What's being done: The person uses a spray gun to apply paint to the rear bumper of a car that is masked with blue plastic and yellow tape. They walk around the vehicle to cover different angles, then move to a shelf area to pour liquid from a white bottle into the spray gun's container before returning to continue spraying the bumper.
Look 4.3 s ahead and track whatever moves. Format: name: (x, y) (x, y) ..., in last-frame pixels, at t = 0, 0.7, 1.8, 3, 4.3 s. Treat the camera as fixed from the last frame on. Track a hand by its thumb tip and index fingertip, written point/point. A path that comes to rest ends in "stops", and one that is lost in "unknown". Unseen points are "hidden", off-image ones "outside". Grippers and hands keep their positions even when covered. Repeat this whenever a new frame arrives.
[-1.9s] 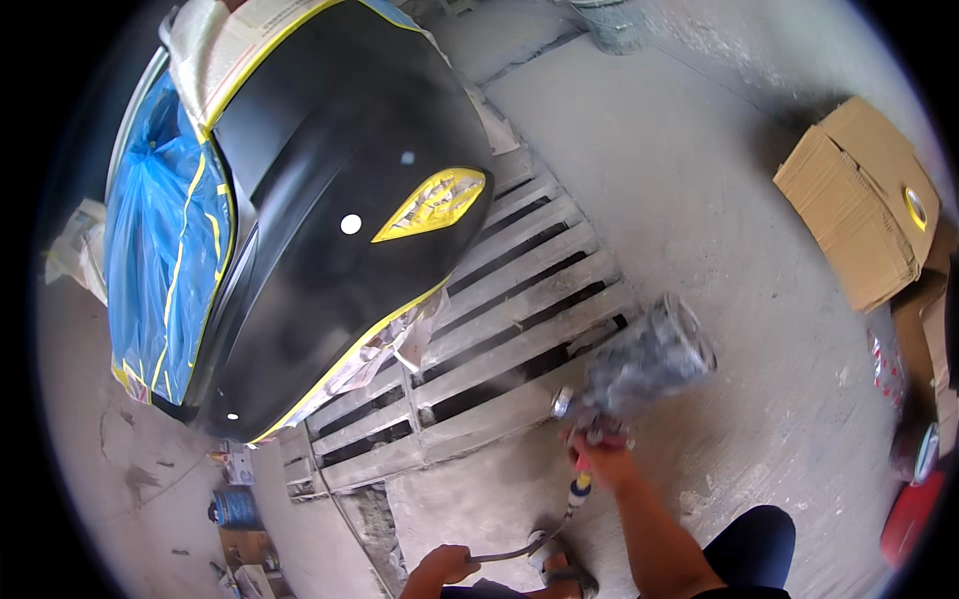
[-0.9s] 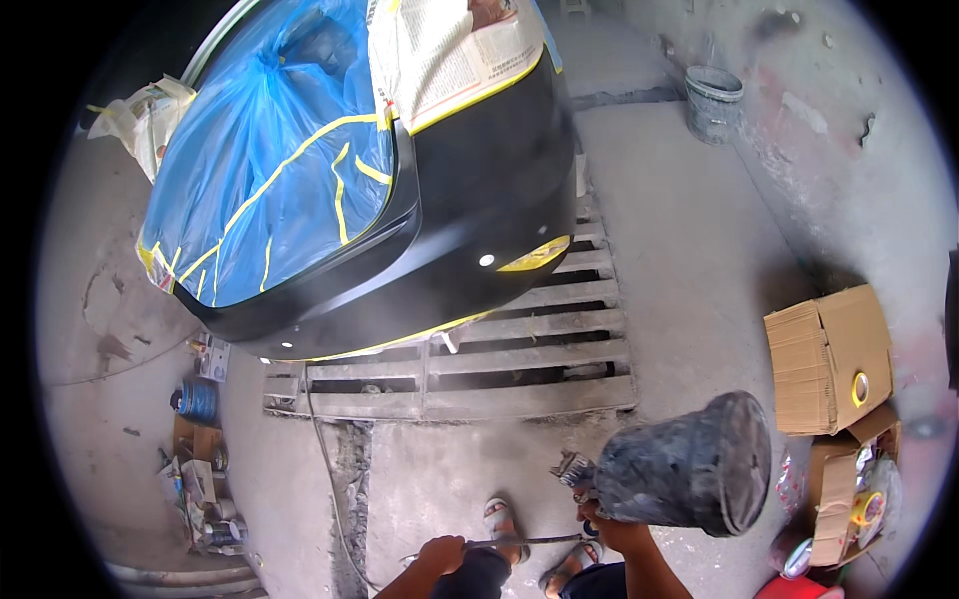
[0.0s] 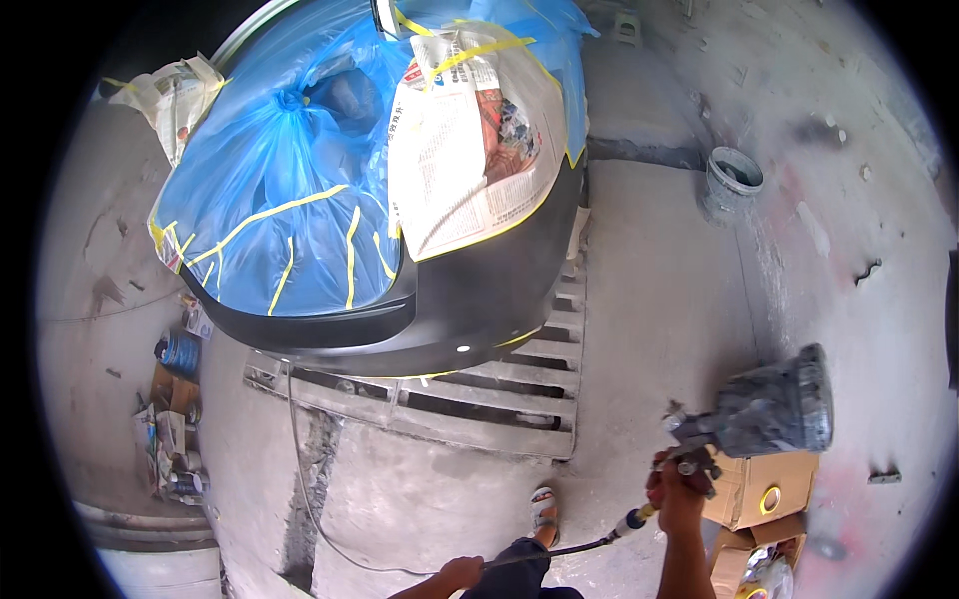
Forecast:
paint spray gun with cup: (734, 424) (752, 351) (741, 321) (730, 173) (721, 162)
gray air hose: (498, 563) (540, 554) (634, 570) (667, 464) (663, 423)
left hand: (484, 570)/(478, 569) (531, 563)/(526, 560) (682, 547)/(672, 548) (710, 441)/(701, 447) (698, 404)/(690, 406)
right hand: (665, 463)/(660, 461) (706, 409)/(702, 405) (733, 360)/(727, 359) (731, 204)/(725, 212) (714, 187)/(709, 195)

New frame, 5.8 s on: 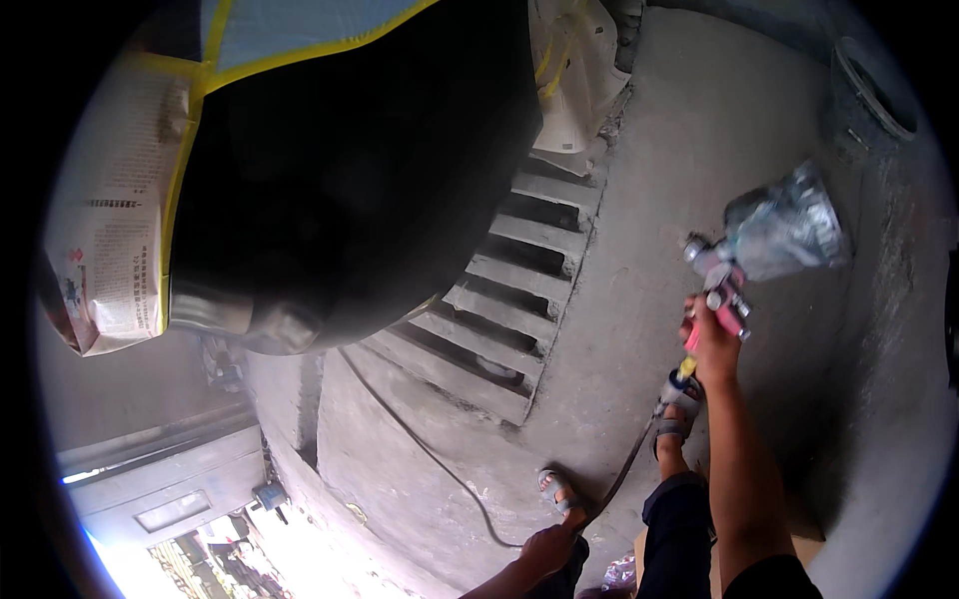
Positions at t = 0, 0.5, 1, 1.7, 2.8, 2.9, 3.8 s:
paint spray gun with cup: (749, 252) (608, 366) (700, 213) (633, 355) (678, 464) (681, 456) (794, 64)
gray air hose: (509, 545) (490, 548) (587, 436) (523, 519) (490, 567) (493, 565) (648, 401)
left hand: (575, 540)/(572, 530) (557, 545)/(551, 543) (581, 451)/(576, 450) (518, 532)/(515, 524) (488, 572)/(473, 575) (489, 573)/(473, 576) (645, 408)/(615, 415)
right hand: (694, 305)/(690, 307) (595, 404)/(599, 401) (661, 244)/(660, 248) (587, 381)/(590, 370) (625, 483)/(630, 470) (622, 480)/(628, 466) (796, 119)/(785, 125)

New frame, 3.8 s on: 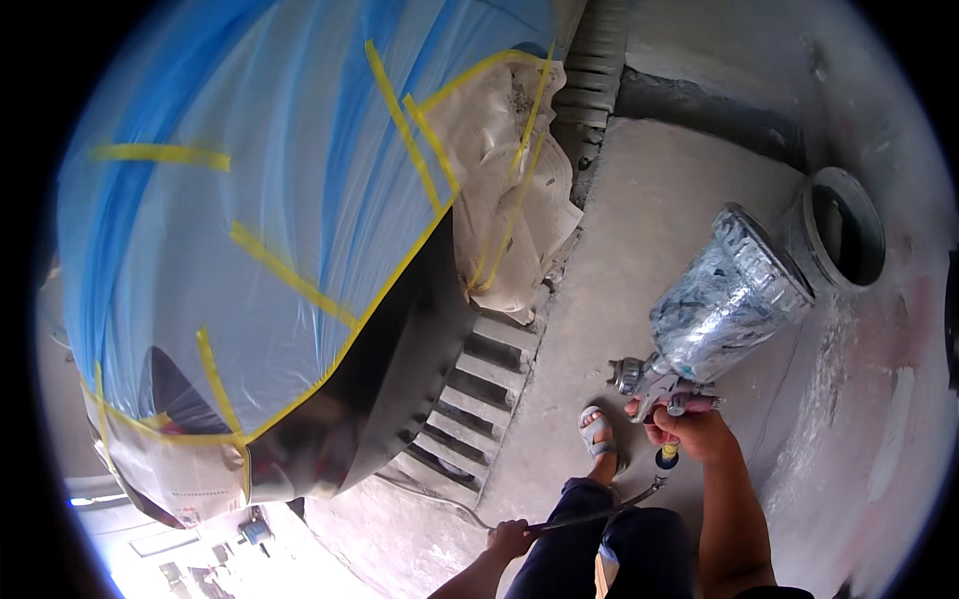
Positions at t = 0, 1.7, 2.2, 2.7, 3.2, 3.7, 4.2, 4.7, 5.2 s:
paint spray gun with cup: (692, 337) (701, 262) (764, 300) (647, 582) (637, 593) outside (571, 572) (549, 486) (558, 442)
gray air hose: (547, 526) (563, 552) (501, 574) (442, 588) (454, 565) (381, 594) (378, 596) (415, 556) (434, 527)
left hand: (542, 532)/(524, 532) (635, 545)/(622, 548) (574, 558)/(557, 570) (493, 590)/(480, 593) (468, 590)/(457, 587) outside outside (426, 574)/(420, 573) (429, 532)/(422, 532)
right hand: (650, 418)/(644, 415) (690, 318)/(683, 315) (722, 365)/(709, 343) (569, 589)/(563, 583) outside/(552, 589) outside (532, 582)/(539, 570) (521, 497)/(518, 490) (526, 452)/(520, 445)

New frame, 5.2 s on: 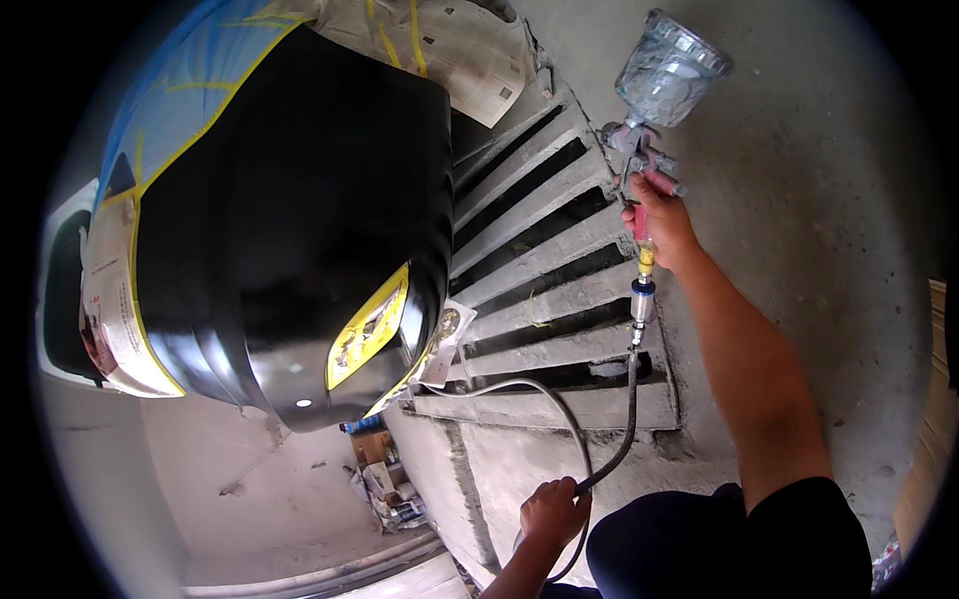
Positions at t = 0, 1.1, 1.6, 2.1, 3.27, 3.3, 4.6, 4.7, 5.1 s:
paint spray gun with cup: (650, 112) (599, 429) (556, 516) (431, 588) outside (257, 592) (281, 533) (271, 538) (318, 524)
gray air hose: (593, 479) (520, 573) (543, 588) outside (446, 562) (445, 560) (392, 594) (393, 596) (389, 587)
left hand: (584, 494)/(572, 498) (594, 573)/(591, 569) (614, 596)/(616, 592) outside outside outside outside outside (405, 598)/(408, 596)
right hand: (632, 179)/(623, 185) (603, 486)/(594, 478) (542, 529)/(554, 500) (448, 596)/(454, 583) outside outside/(299, 597) (308, 550)/(310, 541) (305, 550)/(309, 544) (327, 539)/(330, 537)

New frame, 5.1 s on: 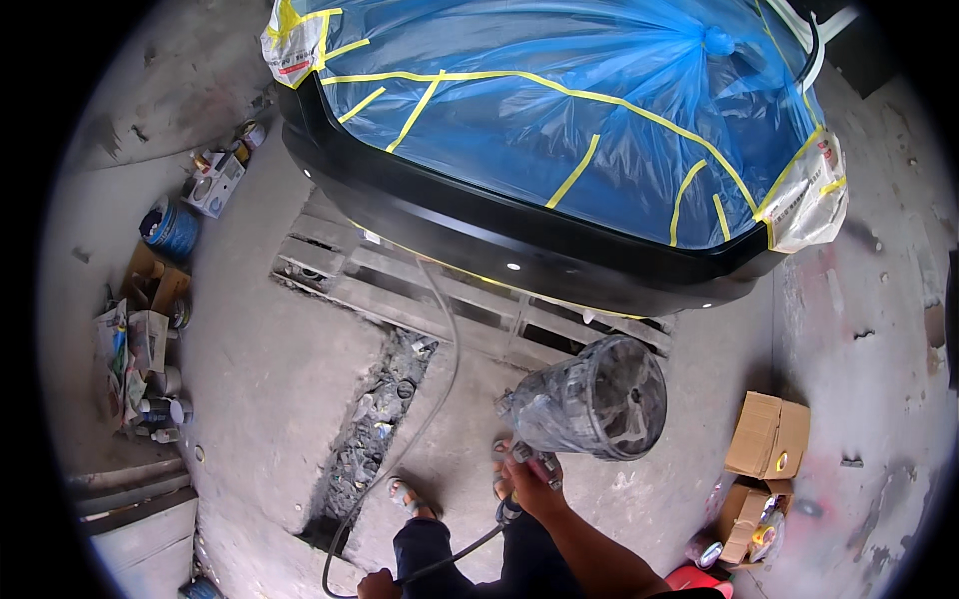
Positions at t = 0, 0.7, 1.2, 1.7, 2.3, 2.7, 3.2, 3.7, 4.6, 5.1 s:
paint spray gun with cup: (554, 416) (472, 400) (616, 463) (412, 397) (337, 346) (418, 448) (318, 331) (335, 389) (289, 267) (210, 264)
gray air hose: (325, 578) (282, 519) (283, 495) (237, 440) (204, 414) (209, 414) (189, 402) (155, 367) (145, 358) (136, 335)
left hand: (401, 587)/(388, 583) (346, 543)/(340, 541) (362, 527)/(356, 522) (304, 508)/(299, 501) (247, 462)/(245, 458) (254, 468)/(253, 463) (220, 453)/(219, 445) (185, 410)/(187, 401) (163, 391)/(165, 387) (149, 368)/(151, 365)
right hand: (510, 457)/(514, 452) (433, 419)/(435, 414) (564, 462)/(563, 458) (376, 419)/(384, 410) (304, 365)/(309, 361) (373, 423)/(382, 421) (271, 354)/(276, 353) (281, 398)/(296, 392) (242, 294)/(249, 301) (190, 291)/(198, 298)

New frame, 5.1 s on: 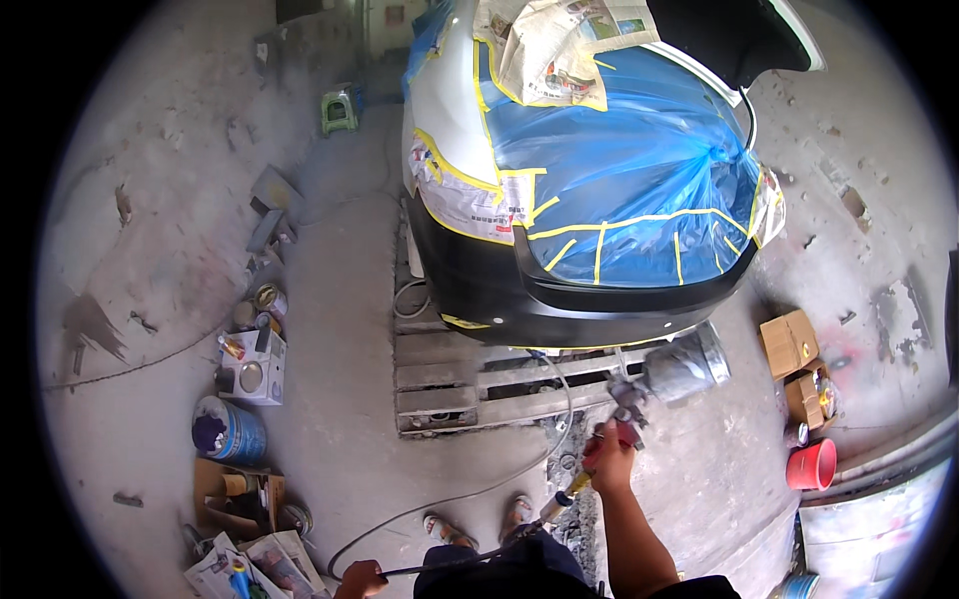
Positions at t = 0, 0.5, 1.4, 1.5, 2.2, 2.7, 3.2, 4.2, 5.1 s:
paint spray gun with cup: (653, 382) (572, 402) (341, 392) (339, 387) (311, 137) (259, 62) (274, 40) (318, 93) (328, 69)
gray air hose: (333, 562) (323, 579) (270, 537) (271, 531) (236, 373) (234, 301) (233, 257) (278, 129) (295, 89)
left hand: (385, 583)/(378, 579) (384, 594)/(375, 587) (253, 536)/(251, 528) (249, 531)/(247, 523) (214, 354)/(212, 350) (221, 280)/(221, 273) (231, 228)/(231, 223) (270, 100)/(282, 104) (292, 68)/(300, 72)
right hand: (612, 422)/(598, 430) (535, 456)/(535, 458) (306, 446)/(312, 436) (302, 442)/(308, 429) (267, 199)/(300, 181) (244, 116)/(277, 100) (259, 85)/(286, 74) (295, 113)/(296, 116) (310, 81)/(312, 83)

